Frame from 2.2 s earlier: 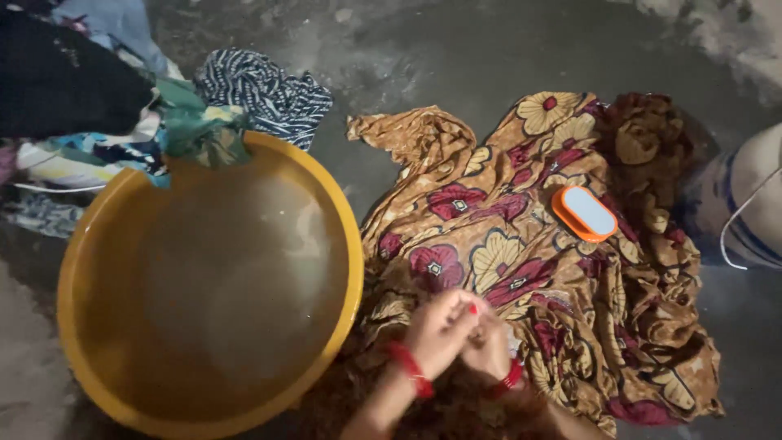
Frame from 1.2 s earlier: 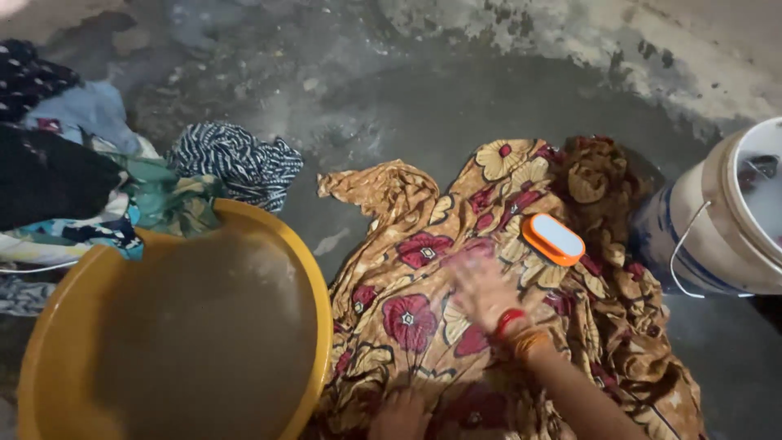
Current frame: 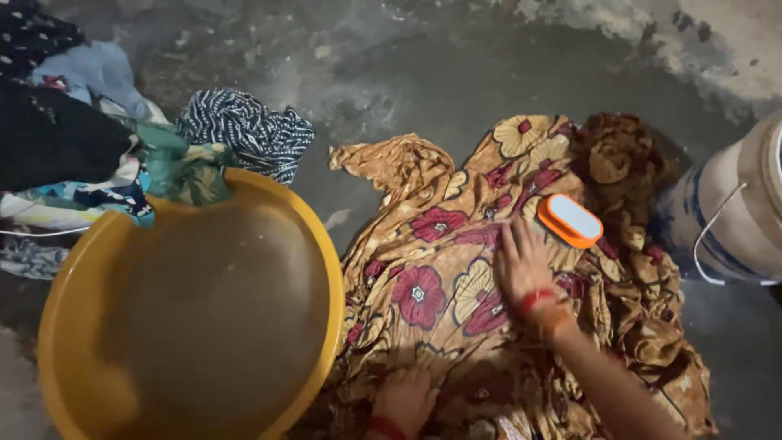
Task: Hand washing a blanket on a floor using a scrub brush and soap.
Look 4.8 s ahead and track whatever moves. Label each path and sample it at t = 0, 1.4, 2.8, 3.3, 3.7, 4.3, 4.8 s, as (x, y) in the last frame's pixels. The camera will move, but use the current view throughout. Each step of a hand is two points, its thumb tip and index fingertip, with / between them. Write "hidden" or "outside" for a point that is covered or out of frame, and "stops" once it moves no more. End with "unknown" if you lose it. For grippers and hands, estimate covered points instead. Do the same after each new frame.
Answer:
orange and white scrub brush: (571, 220) (571, 220) (571, 220) (549, 242) (540, 247) (568, 242) (526, 263)
left hand: (436, 394)/(423, 381) (434, 392)/(421, 381) (434, 396)/(423, 378) (435, 398)/(423, 381) (435, 396)/(422, 369) (436, 392)/(424, 367) (434, 393)/(426, 358)
right hand: (493, 265)/(495, 233) (484, 355)/(481, 321) (532, 304)/(520, 280) (551, 268)/(536, 227) (533, 269)/(526, 241) (563, 264)/(542, 238) (519, 281)/(500, 258)

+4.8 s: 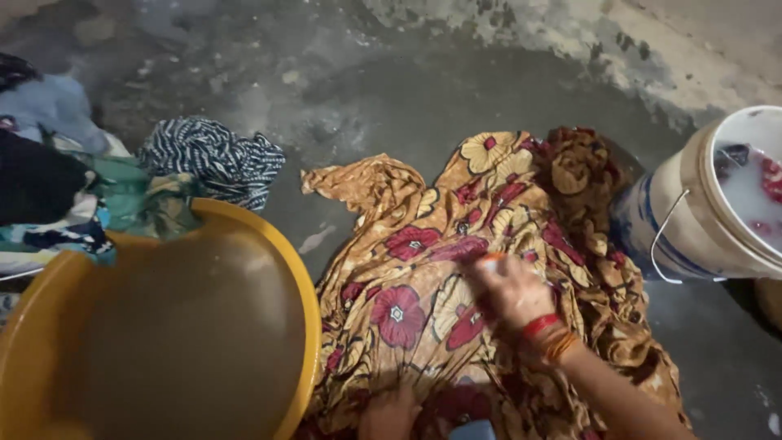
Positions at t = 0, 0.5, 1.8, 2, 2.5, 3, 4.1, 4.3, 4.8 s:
orange and white scrub brush: (496, 271) (430, 290) (504, 233) (494, 257) (537, 246) (529, 252) (440, 261) (515, 211) (531, 248)
tan floral blanket: (479, 298) (473, 295) (477, 298) (476, 305) (465, 296) (465, 291) (467, 288) (467, 294) (467, 297)
left hand: (417, 408)/(406, 373) (408, 412)/(381, 340) (404, 398)/(398, 376) (396, 404)/(395, 386) (396, 392)/(392, 384) (401, 380)/(399, 374) (399, 394)/(392, 379) (398, 399)/(393, 384) (393, 400)/(390, 388)
right hand: (491, 290)/(471, 268) (441, 305)/(421, 295) (503, 247)/(485, 234) (495, 269)/(481, 250) (538, 262)/(517, 241) (529, 270)/(506, 254) (447, 280)/(430, 272) (508, 237)/(490, 214) (529, 265)/(504, 248)

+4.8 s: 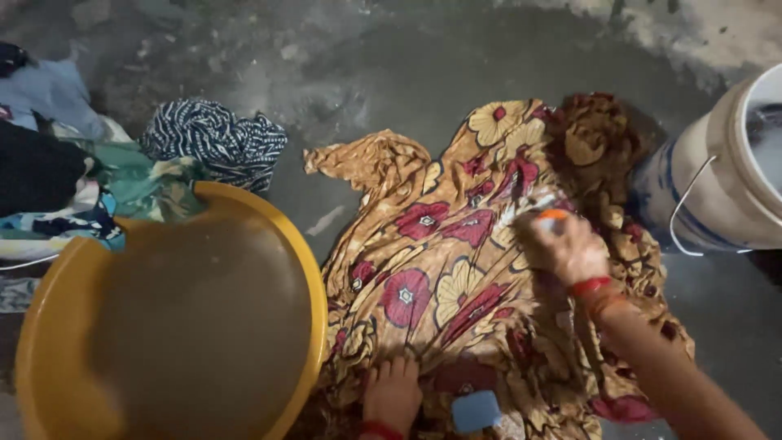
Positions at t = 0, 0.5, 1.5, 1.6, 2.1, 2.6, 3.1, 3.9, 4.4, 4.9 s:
orange and white scrub brush: (553, 225) (515, 263) (529, 177) (556, 202) (471, 263) (546, 200) (583, 202) (453, 301) (517, 245) (571, 199)
tan floral blanket: (485, 276) (485, 275) (494, 259) (493, 259) (493, 267) (481, 265) (488, 270) (489, 275) (490, 271) (488, 260)
left hand: (411, 377)/(408, 365) (420, 391)/(412, 358) (470, 324)/(485, 308) (449, 320)/(455, 310) (421, 314)/(420, 295) (448, 324)/(417, 274) (450, 336)/(413, 279) (443, 342)/(410, 284) (442, 339)/(411, 283) (439, 335)/(410, 280)
right hand: (552, 243)/(525, 226) (517, 279)/(497, 262) (518, 194)/(536, 150) (548, 215)/(558, 177) (475, 275)/(468, 255) (533, 225)/(528, 202) (550, 218)/(551, 200) (505, 258)/(491, 242) (523, 246)/(521, 242) (561, 212)/(553, 195)

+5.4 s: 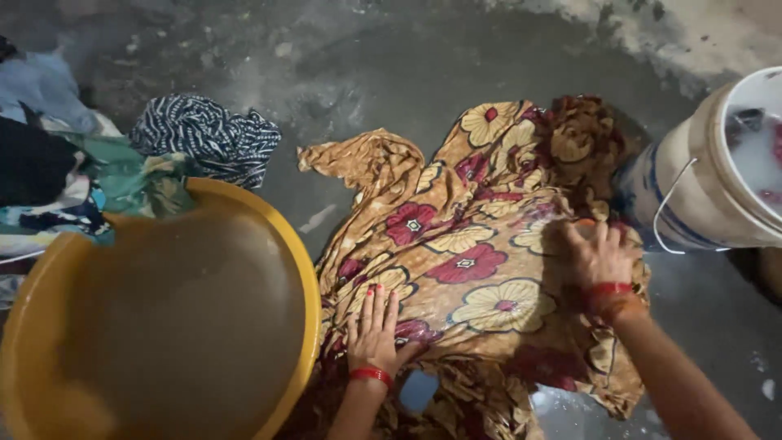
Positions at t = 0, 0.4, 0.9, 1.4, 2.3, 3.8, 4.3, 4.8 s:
orange and white scrub brush: (586, 235) (481, 290) (420, 332) (440, 296) (524, 245) (496, 257) (557, 219) (592, 236)
left hand: (420, 342)/(392, 288) (410, 343)/(408, 299) (392, 322)/(391, 310) (387, 327)/(388, 317) (385, 335)/(384, 326) (390, 329)/(394, 313) (382, 312)/(384, 298) (361, 259)/(360, 253)
right hand: (572, 252)/(560, 226) (481, 313)/(481, 299) (439, 335)/(423, 327) (450, 302)/(441, 287) (523, 271)/(508, 245) (484, 279)/(486, 253) (556, 229)/(550, 209) (577, 242)/(598, 212)

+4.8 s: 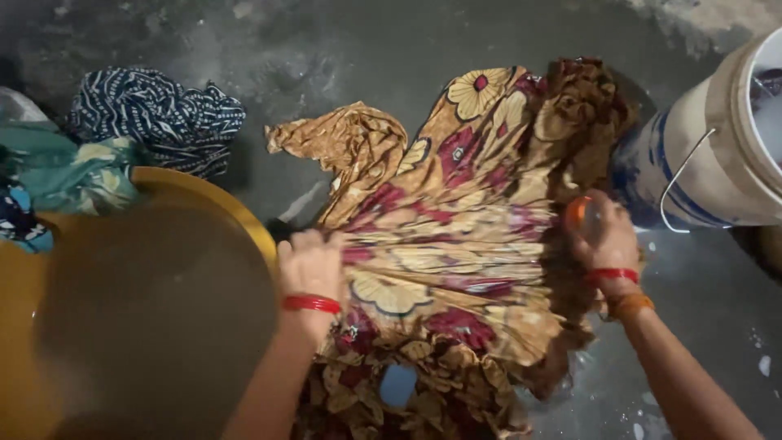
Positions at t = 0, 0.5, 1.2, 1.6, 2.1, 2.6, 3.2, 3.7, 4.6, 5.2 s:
orange and white scrub brush: (584, 216) (532, 157) (575, 225) (548, 180) (525, 211) (553, 215) (619, 50) (492, 224) (499, 201) (477, 175)
tan floral blanket: (450, 251) (448, 240) (446, 231) (442, 231) (438, 236) (429, 242) (428, 235) (429, 233) (429, 237) (427, 240)
left hand: (339, 255)/(338, 248) (462, 339)/(466, 329) (416, 278)/(391, 232) (440, 329)/(448, 292) (413, 349)/(414, 344) (455, 354)/(444, 350) (346, 337)/(351, 325) (433, 314)/(422, 280) (406, 347)/(376, 288) (409, 350)/(375, 290)
right hand: (568, 223)/(591, 189) (527, 171)/(531, 138) (560, 236)/(570, 208) (533, 187)/(540, 169) (520, 236)/(502, 213) (542, 217)/(572, 191) (596, 59)/(641, 31) (494, 240)/(499, 221) (498, 223)/(477, 207) (477, 193)/(457, 180)

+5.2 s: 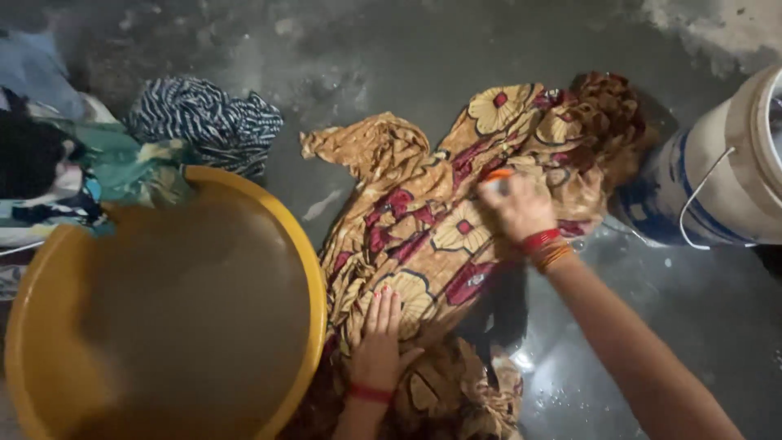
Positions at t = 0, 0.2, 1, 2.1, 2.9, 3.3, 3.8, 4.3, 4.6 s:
orange and white scrub brush: (499, 185) (480, 202) (430, 280) (436, 302) (444, 207) (434, 254) (540, 206) (529, 184) (414, 286)
right hand: (498, 202)/(478, 188) (477, 217)/(480, 203) (446, 298)/(419, 284) (461, 296)/(453, 273) (442, 233)/(434, 218) (455, 262)/(439, 243) (528, 224)/(514, 208) (521, 207)/(504, 186) (427, 286)/(427, 270)

